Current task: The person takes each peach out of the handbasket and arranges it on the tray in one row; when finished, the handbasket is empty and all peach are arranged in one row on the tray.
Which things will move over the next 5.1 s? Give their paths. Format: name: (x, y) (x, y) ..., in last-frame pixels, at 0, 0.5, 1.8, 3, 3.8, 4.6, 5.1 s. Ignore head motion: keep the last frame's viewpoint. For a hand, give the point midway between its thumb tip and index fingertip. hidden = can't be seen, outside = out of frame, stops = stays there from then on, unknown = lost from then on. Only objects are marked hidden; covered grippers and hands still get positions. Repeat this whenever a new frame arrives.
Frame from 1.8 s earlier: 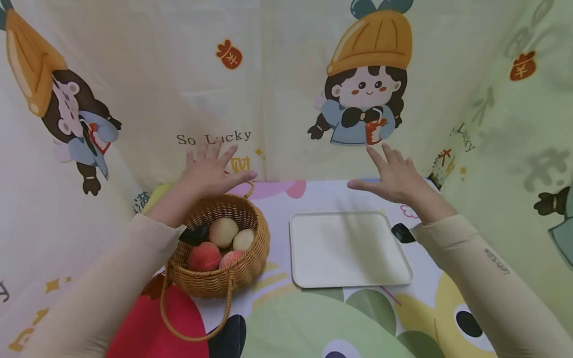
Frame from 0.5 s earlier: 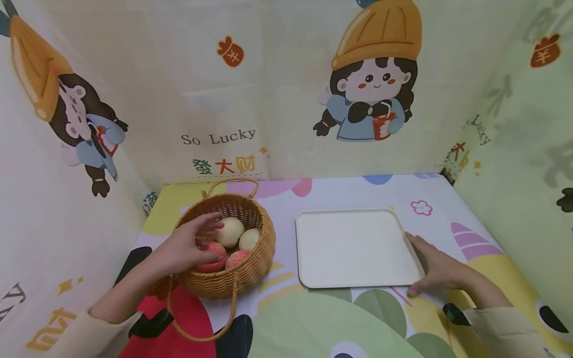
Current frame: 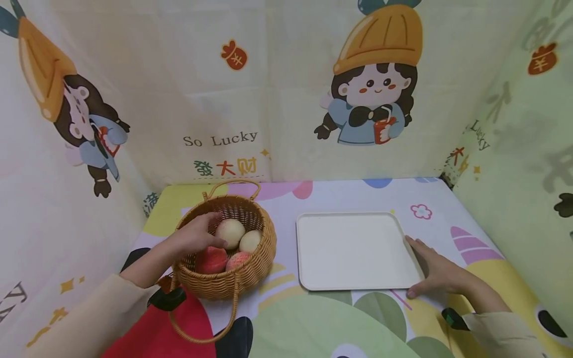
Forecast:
pink and cream peach: (230, 234) (232, 233) (234, 220) (316, 234) (314, 241) stops
left hand: (222, 229) (226, 228) (229, 217) (316, 232) (313, 243) (263, 215) (228, 240)

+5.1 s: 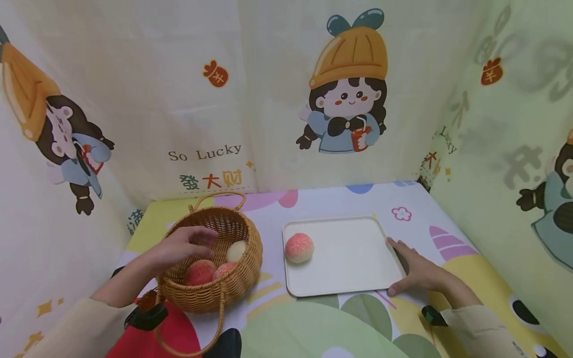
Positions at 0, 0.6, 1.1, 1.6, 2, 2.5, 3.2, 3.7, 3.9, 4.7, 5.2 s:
pink and cream peach: (226, 271) (226, 271) (225, 270) (226, 250) (226, 229) (240, 212) (313, 212) (335, 233) (333, 236) (327, 241) (326, 242)
left hand: (213, 249) (222, 270) (218, 277) (222, 245) (220, 223) (238, 198) (314, 211) (338, 234) (334, 238) (325, 242) (320, 233)

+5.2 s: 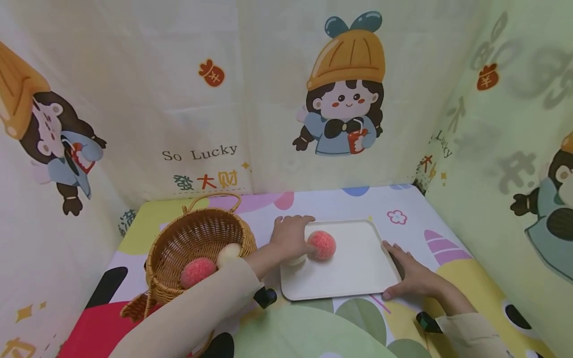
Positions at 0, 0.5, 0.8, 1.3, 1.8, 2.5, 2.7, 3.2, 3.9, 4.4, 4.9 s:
pink and cream peach: (198, 273) (198, 273) (198, 273) (198, 273) (201, 271) (202, 232) (208, 234) (237, 207) (338, 221) (355, 240) (351, 243)
left hand: (316, 236) (225, 214) (202, 228) (207, 255) (201, 267) (203, 220) (207, 226) (239, 202) (343, 220) (357, 243) (355, 243)

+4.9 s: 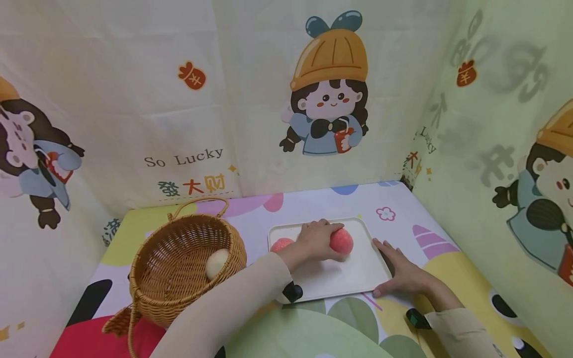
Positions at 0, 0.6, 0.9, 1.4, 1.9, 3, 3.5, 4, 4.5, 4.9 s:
pink and cream peach: (218, 264) (218, 264) (218, 264) (218, 264) (218, 264) (220, 261) (214, 248) (204, 224) (236, 210) (291, 200)
left hand: (345, 242) (341, 236) (341, 240) (303, 214) (202, 232) (219, 263) (213, 249) (203, 219) (237, 205) (294, 197)

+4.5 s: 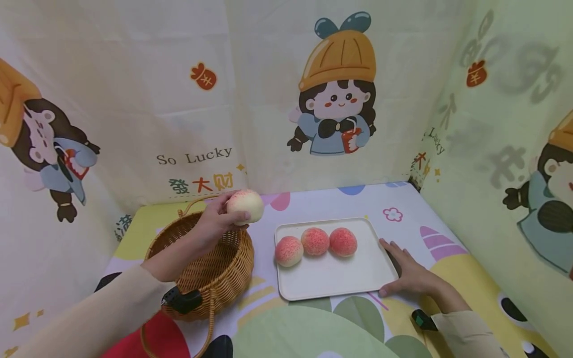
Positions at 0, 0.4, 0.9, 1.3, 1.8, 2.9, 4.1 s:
pink and cream peach: (244, 207) (299, 199) (365, 236) (368, 233) (372, 230) (373, 242) (371, 241)
left hand: (246, 203) (302, 195) (369, 235) (373, 233) (375, 230) (374, 240) (251, 189)

